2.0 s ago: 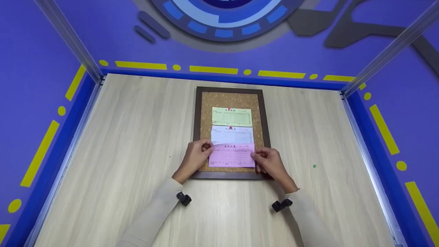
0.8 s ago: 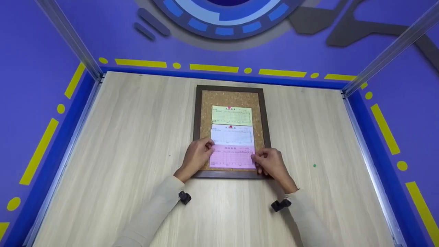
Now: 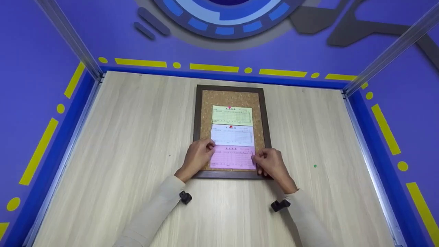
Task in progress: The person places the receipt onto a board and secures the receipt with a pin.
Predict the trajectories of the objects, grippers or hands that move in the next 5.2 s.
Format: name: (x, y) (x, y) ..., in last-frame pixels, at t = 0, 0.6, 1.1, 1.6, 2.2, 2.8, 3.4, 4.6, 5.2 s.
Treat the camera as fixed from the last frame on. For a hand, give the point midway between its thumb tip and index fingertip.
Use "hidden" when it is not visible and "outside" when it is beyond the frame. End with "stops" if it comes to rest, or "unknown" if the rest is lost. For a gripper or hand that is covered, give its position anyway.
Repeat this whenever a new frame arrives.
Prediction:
right hand: (257, 161) (262, 152) (271, 142) (273, 139) (273, 140) (274, 140) (275, 142) (291, 145) (302, 149)

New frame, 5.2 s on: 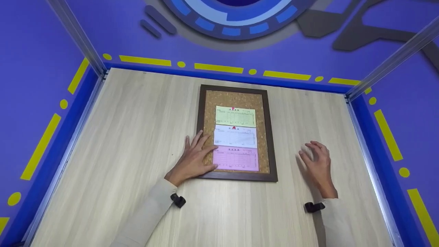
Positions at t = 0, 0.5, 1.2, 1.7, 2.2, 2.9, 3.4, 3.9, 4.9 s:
green push pin: (317, 169) (317, 169) (317, 169) (317, 169) (319, 169) (321, 165) (316, 154) (304, 148) (274, 143)
right hand: (305, 152) (310, 156) (317, 166) (317, 171) (319, 172) (321, 169) (317, 158) (305, 152) (275, 147)

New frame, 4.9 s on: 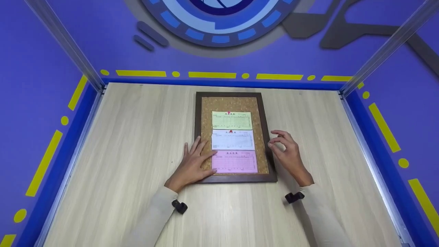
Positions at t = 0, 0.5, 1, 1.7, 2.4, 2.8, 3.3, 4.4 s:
green push pin: (269, 143) (259, 144) (249, 147) (239, 150) (233, 151) stops
right hand: (271, 147) (261, 147) (252, 150) (243, 153) (237, 155) stops

